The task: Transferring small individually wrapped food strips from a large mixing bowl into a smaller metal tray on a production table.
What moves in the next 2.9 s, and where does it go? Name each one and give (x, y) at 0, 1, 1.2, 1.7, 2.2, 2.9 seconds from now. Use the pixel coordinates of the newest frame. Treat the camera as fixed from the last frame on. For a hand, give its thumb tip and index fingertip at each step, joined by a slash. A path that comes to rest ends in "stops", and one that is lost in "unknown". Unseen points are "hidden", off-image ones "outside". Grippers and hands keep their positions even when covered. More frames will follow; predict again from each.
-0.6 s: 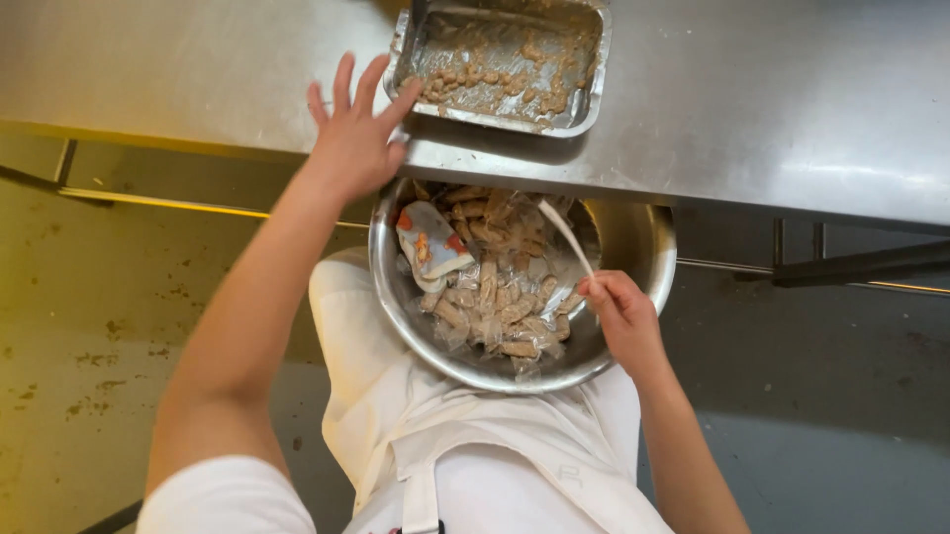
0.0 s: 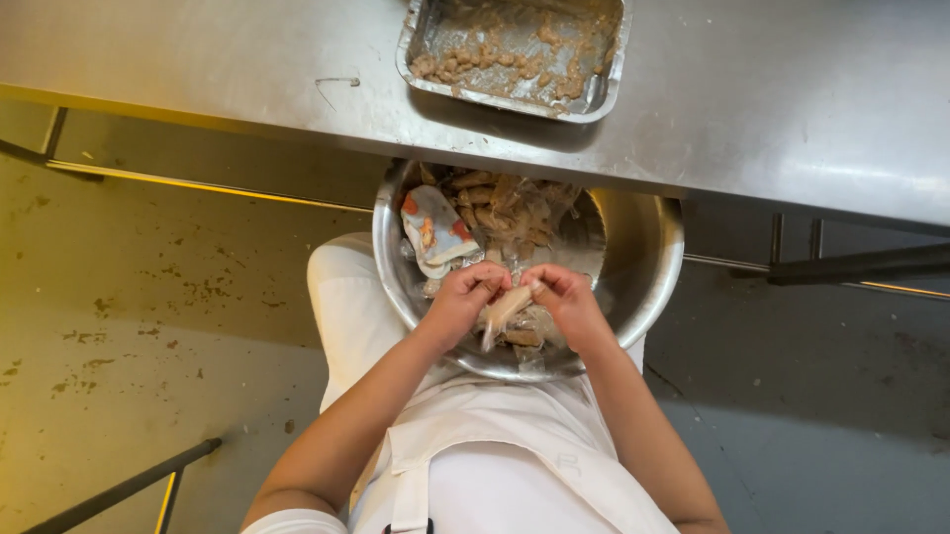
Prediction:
plastic-wrapped food strip: (506, 309) (508, 314) (510, 315) (526, 306) hidden hidden
white cloth with orange pattern: (436, 230) (436, 230) (436, 230) (442, 212) (465, 274) (461, 247)
left hand: (497, 280)/(510, 278) (500, 307)/(503, 302) (503, 306)/(506, 300) (467, 262)/(469, 252) (450, 239)/(454, 250) (514, 128)/(532, 88)
right hand: (527, 279)/(523, 278) (510, 308)/(514, 299) (513, 305)/(511, 294) (525, 282)/(513, 286) (489, 285)/(479, 287) (582, 295)/(581, 295)

